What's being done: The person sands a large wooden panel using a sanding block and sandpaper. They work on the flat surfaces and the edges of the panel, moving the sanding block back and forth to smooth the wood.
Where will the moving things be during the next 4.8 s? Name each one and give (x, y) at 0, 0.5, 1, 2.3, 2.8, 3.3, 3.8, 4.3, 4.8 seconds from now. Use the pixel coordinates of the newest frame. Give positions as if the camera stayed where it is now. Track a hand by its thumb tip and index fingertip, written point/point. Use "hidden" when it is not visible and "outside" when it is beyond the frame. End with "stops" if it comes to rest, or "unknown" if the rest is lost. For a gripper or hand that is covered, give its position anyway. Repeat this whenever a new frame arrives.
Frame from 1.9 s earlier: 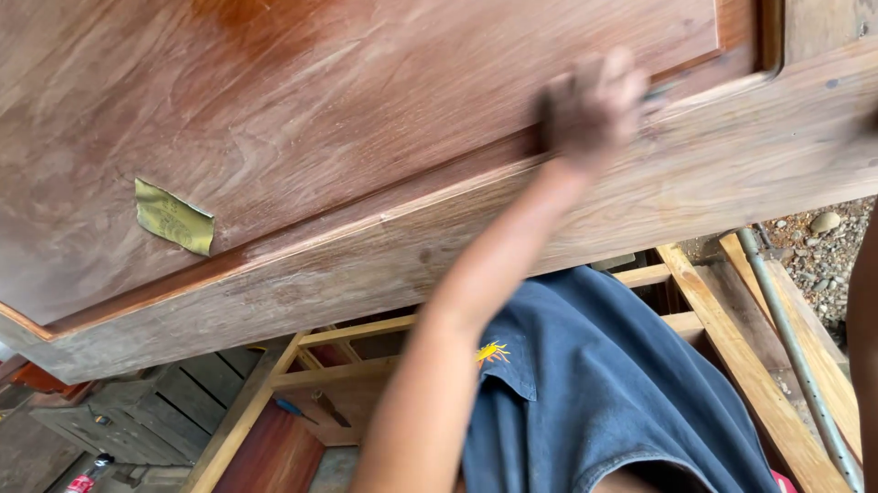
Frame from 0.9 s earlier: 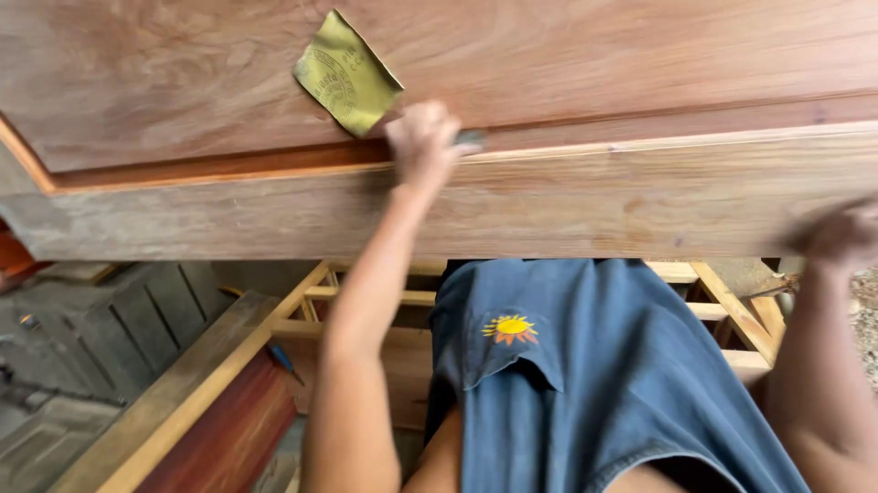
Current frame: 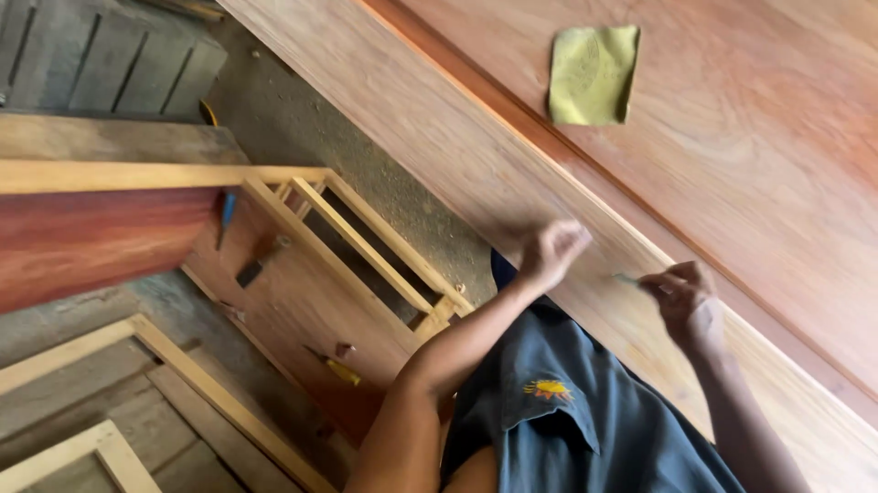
folded yellow-green sandpaper with dark grit side: hidden (779, 274) (735, 256) (616, 159) (597, 149) (584, 140) (615, 160) (653, 191) (620, 164)
left hand: (586, 234)/(574, 228) (548, 172)/(537, 165) (546, 169)/(537, 160) (541, 164)/(532, 157) (545, 166)/(535, 159) (542, 165)/(531, 157) (559, 167)/(545, 159) stops
right hand: (642, 280)/(643, 277) (774, 286)/(777, 293) (735, 263)/(711, 253) (615, 173)/(607, 177) (594, 163)/(590, 159) (585, 154)/(578, 151) (612, 171)/(606, 165) (650, 207)/(643, 192) (616, 179)/(613, 172)

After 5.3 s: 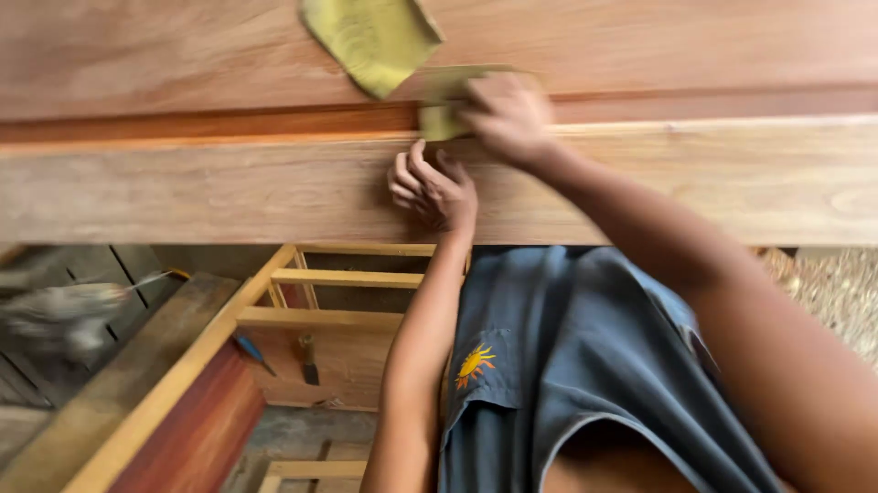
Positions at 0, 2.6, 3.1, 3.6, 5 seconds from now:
folded yellow-green sandpaper with dark grit side: (464, 99) (683, 92) (622, 103) (676, 102) outside
left hand: (439, 156)/(421, 147) (700, 109)/(726, 103) (646, 122)/(664, 109) (705, 125)/(723, 111) outside

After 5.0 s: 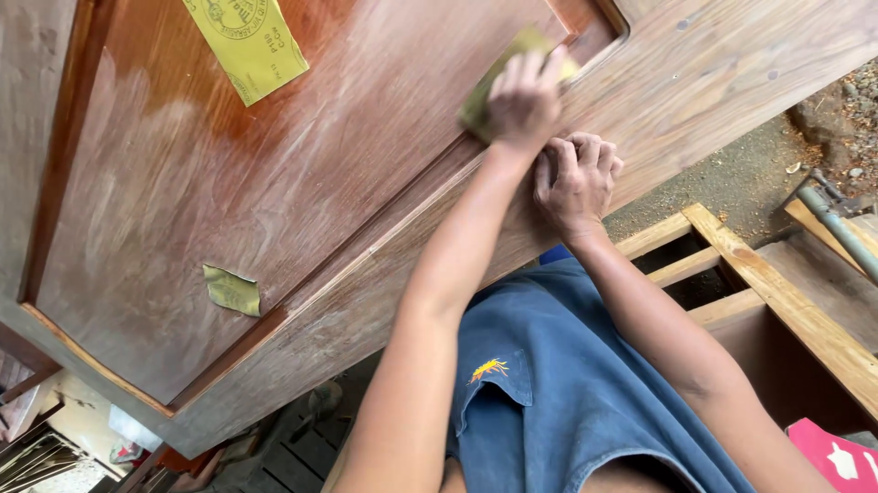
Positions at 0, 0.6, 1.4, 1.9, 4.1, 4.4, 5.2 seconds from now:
folded yellow-green sandpaper with dark grit side: (510, 85) (495, 100) (505, 91) (443, 147) (220, 337) (310, 361) (467, 235)
left hand: (537, 92)/(549, 64) (533, 96)/(543, 72) (541, 80)/(553, 59) (490, 127)/(505, 105) (262, 326)/(260, 320) (319, 326)/(324, 322) (347, 293)/(339, 277)
right hand: (542, 155)/(550, 147) (542, 156)/(549, 149) (541, 163)/(545, 156) (532, 161)/(536, 156) (452, 190)/(453, 185) (368, 325)/(363, 301) (498, 243)/(481, 206)

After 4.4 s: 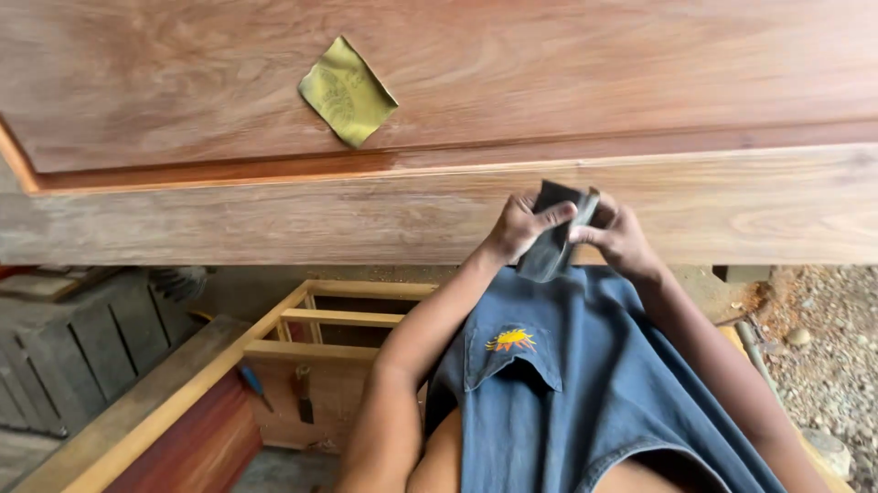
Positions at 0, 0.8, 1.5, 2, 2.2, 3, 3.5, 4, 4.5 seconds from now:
folded yellow-green sandpaper with dark grit side: (558, 230) (818, 207) (843, 207) (628, 223) (537, 230) (776, 228) (846, 238) outside outside
left hand: (570, 199)/(568, 199) (569, 185)/(582, 163) (580, 188)/(586, 164) (400, 187)/(392, 167) (452, 181)/(451, 158) (538, 186)/(536, 164) (685, 199)/(684, 166) (741, 198)/(732, 163) (800, 200)/(789, 172)
right hand: (578, 231)/(588, 204) (749, 231)/(787, 190) (794, 220)/(843, 194) unknown

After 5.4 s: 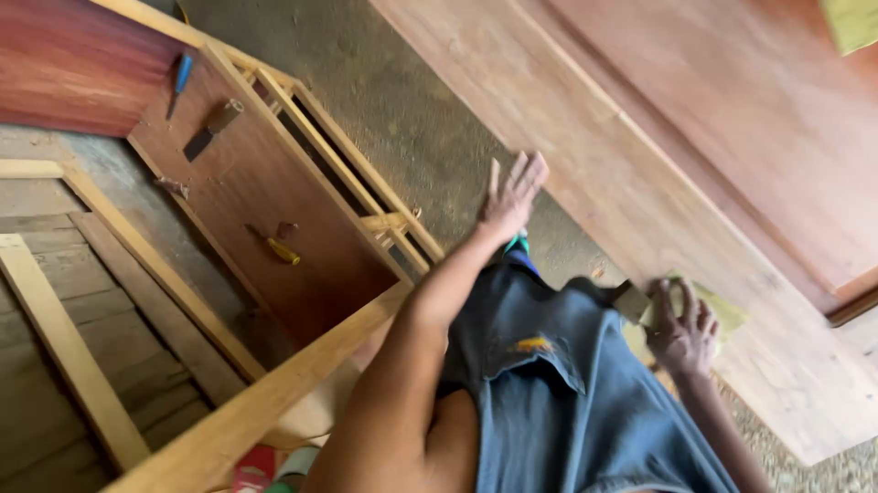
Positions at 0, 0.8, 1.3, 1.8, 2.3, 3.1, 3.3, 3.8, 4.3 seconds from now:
folded yellow-green sandpaper with dark grit side: (697, 314) (492, 69) outside outside outside outside outside outside outside
left hand: (531, 207)/(546, 171) (368, 202)/(371, 211) (308, 69)/(315, 74) outside outside outside outside outside outside
right hand: (646, 326)/(662, 283) (480, 110)/(484, 77) outside outside outside outside outside outside outside

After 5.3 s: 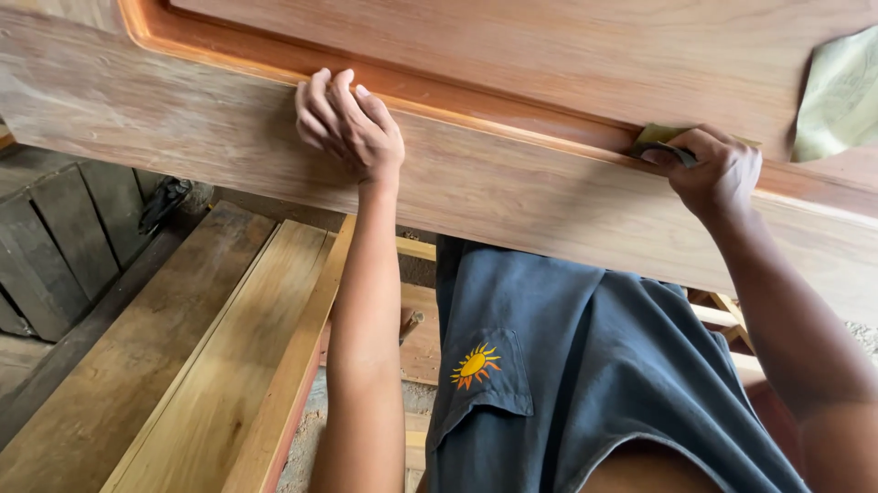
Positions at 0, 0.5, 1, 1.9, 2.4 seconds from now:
folded yellow-green sandpaper with dark grit side: (686, 144) (672, 135) (684, 139) (631, 148) (639, 155)
right hand: (645, 150)/(675, 147) (624, 143)/(645, 135) (636, 147)/(656, 130) (602, 182)/(585, 158) (611, 178)/(591, 158)

